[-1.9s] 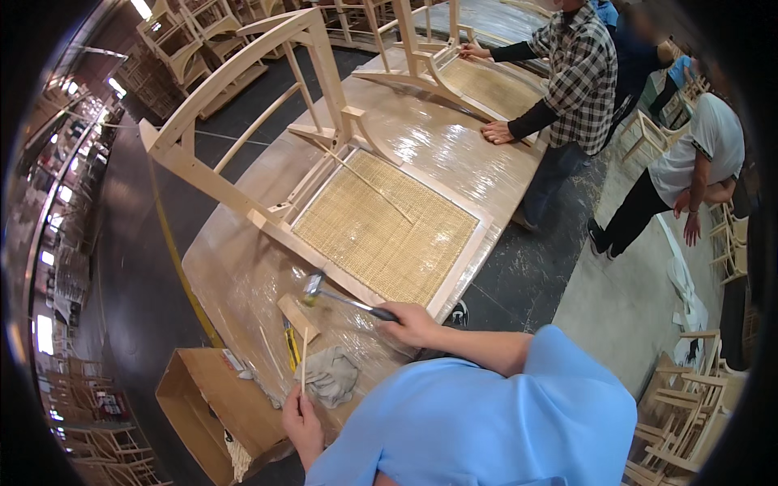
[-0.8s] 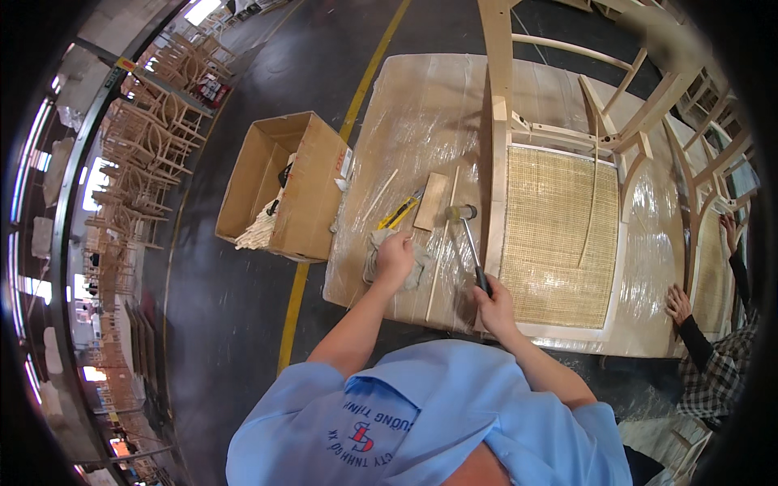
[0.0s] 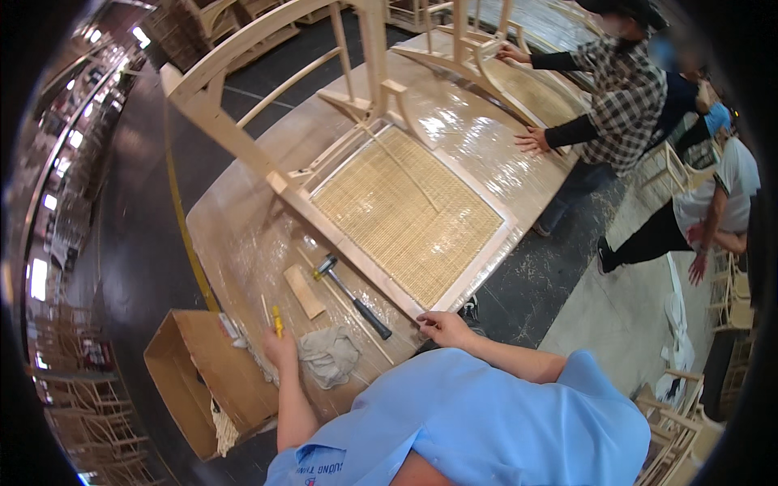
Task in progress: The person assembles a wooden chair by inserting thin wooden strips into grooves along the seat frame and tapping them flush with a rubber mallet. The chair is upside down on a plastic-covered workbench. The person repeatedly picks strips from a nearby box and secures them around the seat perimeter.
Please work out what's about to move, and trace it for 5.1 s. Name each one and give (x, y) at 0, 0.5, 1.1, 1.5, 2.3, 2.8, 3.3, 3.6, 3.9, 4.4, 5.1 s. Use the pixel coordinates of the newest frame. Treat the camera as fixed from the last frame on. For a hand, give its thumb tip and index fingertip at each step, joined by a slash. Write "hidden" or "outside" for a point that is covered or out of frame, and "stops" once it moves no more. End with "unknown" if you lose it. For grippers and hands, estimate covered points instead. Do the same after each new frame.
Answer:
yellow utility knife: (277, 322) (448, 270) (495, 244) (488, 224) (482, 217) (483, 217) (526, 220) (532, 208) (491, 220) (474, 207) (477, 207)
left hand: (283, 327)/(273, 326) (451, 295)/(448, 283) (440, 237)/(438, 232) (467, 192)/(468, 190) (467, 197)/(467, 198) (467, 197)/(468, 197) (456, 209)/(458, 203) (502, 260)/(499, 257) (447, 176)/(452, 172) (445, 192)/(453, 178) (441, 180)/(457, 174)
right hand: (418, 329)/(417, 318) (443, 273)/(432, 269) (496, 252)/(494, 237) (490, 237)/(491, 223) (488, 229)/(486, 216) (488, 229)/(485, 217) (526, 232)/(528, 218) (533, 222)/(535, 208) (494, 232)/(494, 218) (479, 220)/(478, 207) (482, 220)/(481, 205)

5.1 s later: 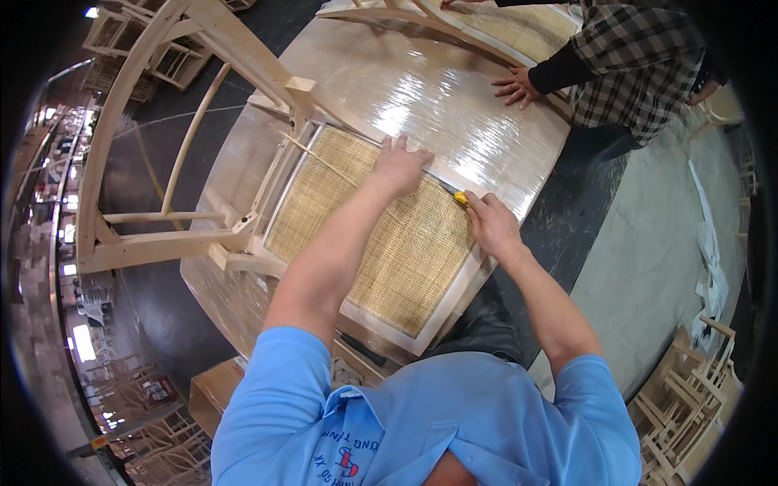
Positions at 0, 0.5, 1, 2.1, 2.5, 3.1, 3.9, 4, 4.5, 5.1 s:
yellow utility knife: (461, 197) (450, 192) (449, 191) (449, 191) (477, 228) (551, 309) (367, 367) (373, 358) (386, 371) (366, 360)
left hand: (409, 171)/(429, 154) (420, 281)/(425, 256) (381, 313)/(364, 281) (384, 311)/(351, 277) (336, 332)/(320, 319) (351, 391)/(340, 386) (349, 388)/(331, 376) (348, 384)/(334, 373) (340, 388)/(332, 379) (334, 393)/(317, 383)
right hand: (470, 211)/(467, 190) (459, 208)/(456, 187) (458, 204)/(454, 185) (459, 206)/(455, 186) (489, 232)/(477, 226) (556, 312)/(549, 311) (369, 365)/(370, 366) (375, 363)/(368, 356) (401, 376)/(383, 369) (376, 371)/(364, 355)

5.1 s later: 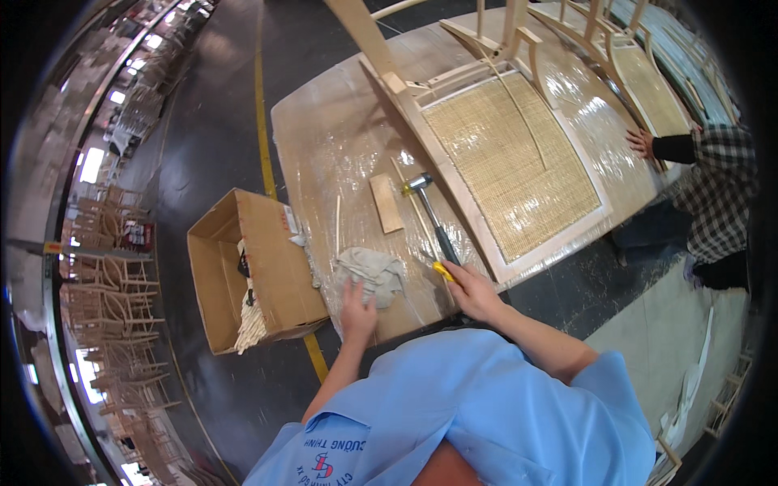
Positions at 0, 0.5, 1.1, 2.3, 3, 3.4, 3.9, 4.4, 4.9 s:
rubber mallet with black grip: (434, 221) (434, 221) (434, 221) (434, 221) (435, 215) (540, 252) (613, 242) (607, 240) (601, 240)
yellow utility knife: (440, 270) (392, 240) stops
thin wooden strip: (521, 114) (521, 114) (525, 115) (361, 334) (355, 303) (459, 231) (554, 157) (561, 144) (572, 144)
left hand: (370, 296)/(358, 277) (357, 330)/(352, 316) (366, 308)/(364, 293) (391, 323)/(391, 309) (349, 320)/(348, 301) (440, 245)/(454, 227) (548, 172)/(561, 173) (556, 166)/(565, 172) (567, 161)/(574, 171)
right hand: (448, 283)/(443, 263) (423, 227)/(423, 219) (547, 149)/(552, 153) (433, 293)/(432, 288) (439, 238)/(439, 214) (534, 276)/(538, 264) (603, 260)/(605, 254) (598, 253)/(596, 249) (590, 248)/(591, 241)

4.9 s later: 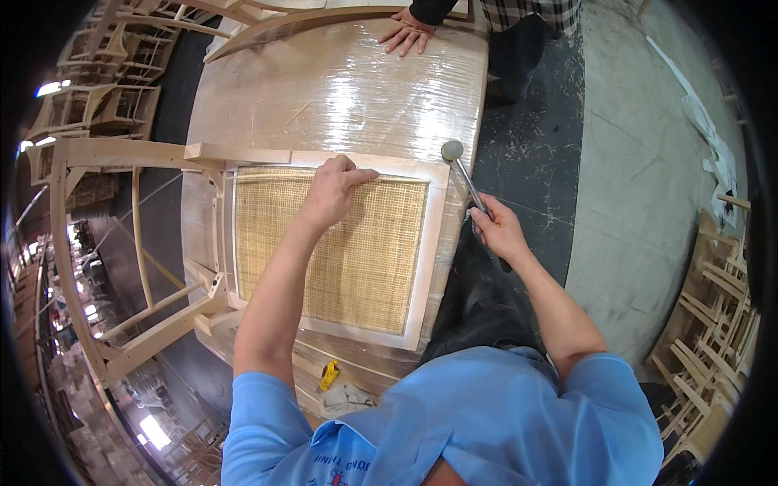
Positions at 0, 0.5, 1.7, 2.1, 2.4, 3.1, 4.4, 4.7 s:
rubber mallet with black grip: (473, 192) (472, 192) (474, 196) (469, 213) (484, 227) (460, 215) (455, 215) (463, 216)
thin wooden strip: (331, 176) (333, 170) (327, 167) stops
right hand: (471, 209)/(467, 195) (469, 209)/(466, 193) (479, 216)/(478, 199) (479, 229)/(478, 212) (487, 249)/(483, 238) (477, 229)/(477, 210) stops

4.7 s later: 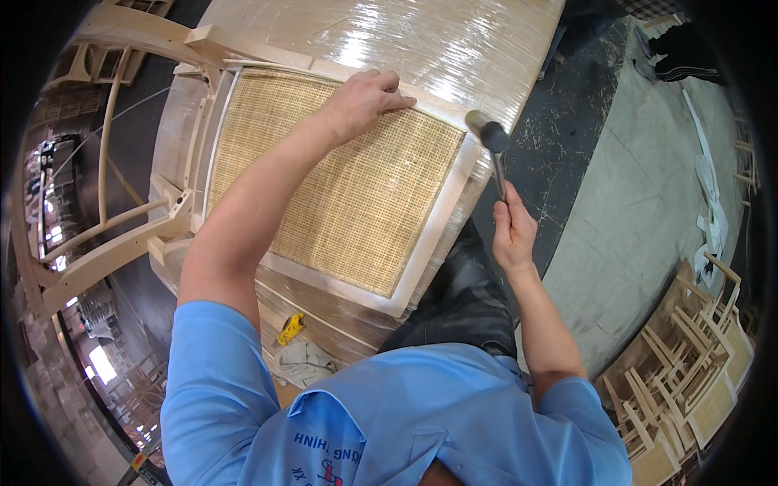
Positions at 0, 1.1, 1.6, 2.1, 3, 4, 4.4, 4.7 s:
rubber mallet with black grip: (500, 180) (485, 177) (486, 174) (497, 172) (504, 167) (503, 157) (490, 166) (459, 148)
thin wooden strip: (348, 84) (345, 84) (339, 89) (344, 89) (331, 85) stops
left hand: (378, 102)/(412, 99) (380, 100)/(414, 99) (335, 97)/(384, 96) (346, 108)/(379, 97) (349, 97)/(389, 97) (340, 97)/(391, 94) (351, 94)/(395, 97) (346, 94)/(395, 96)
right hand: (498, 200)/(501, 179) (490, 199)/(493, 177) (492, 199)/(491, 177) (501, 194)/(501, 174) (499, 191)/(498, 167) (500, 184)/(499, 159) (505, 192)/(505, 169) (475, 173)/(472, 151)

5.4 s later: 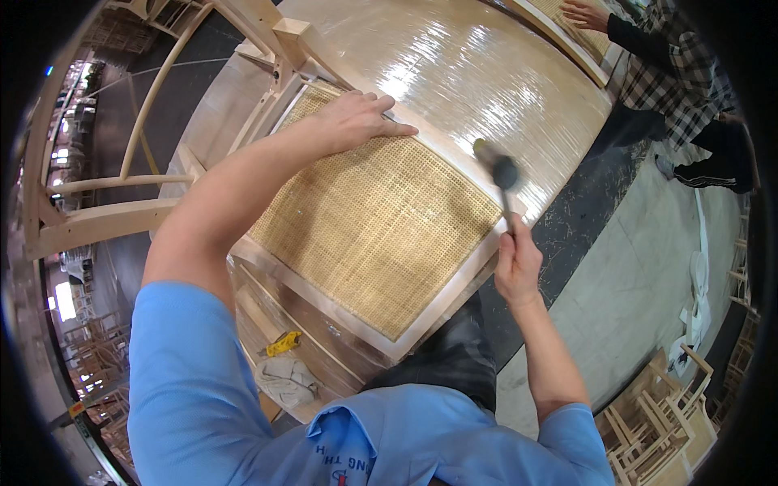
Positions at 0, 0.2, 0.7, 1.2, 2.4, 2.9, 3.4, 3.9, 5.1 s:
rubber mallet with black grip: (507, 211) (511, 191) (479, 178) (469, 175) (478, 183) (463, 104) (456, 119) stops
thin wooden strip: (389, 117) (385, 116) (386, 120) (372, 106) (362, 101) (361, 104) (386, 128) (395, 132) (387, 120)
left hand: (379, 121)/(414, 133) (375, 122)/(412, 132) (382, 124)/(420, 133) (347, 120)/(371, 100) (339, 118)/(346, 90) (320, 112)/(322, 102) (319, 82)/(318, 84) (319, 74)/(316, 77) (338, 82)/(335, 89)
right hand: (503, 232)/(508, 210) (508, 219)/(510, 196) (484, 201)/(486, 170) (483, 202)/(481, 181) (491, 210)/(489, 189) (476, 127)/(480, 112) (522, 113)/(524, 103) (573, 235)/(574, 226) (392, 127)/(394, 120)

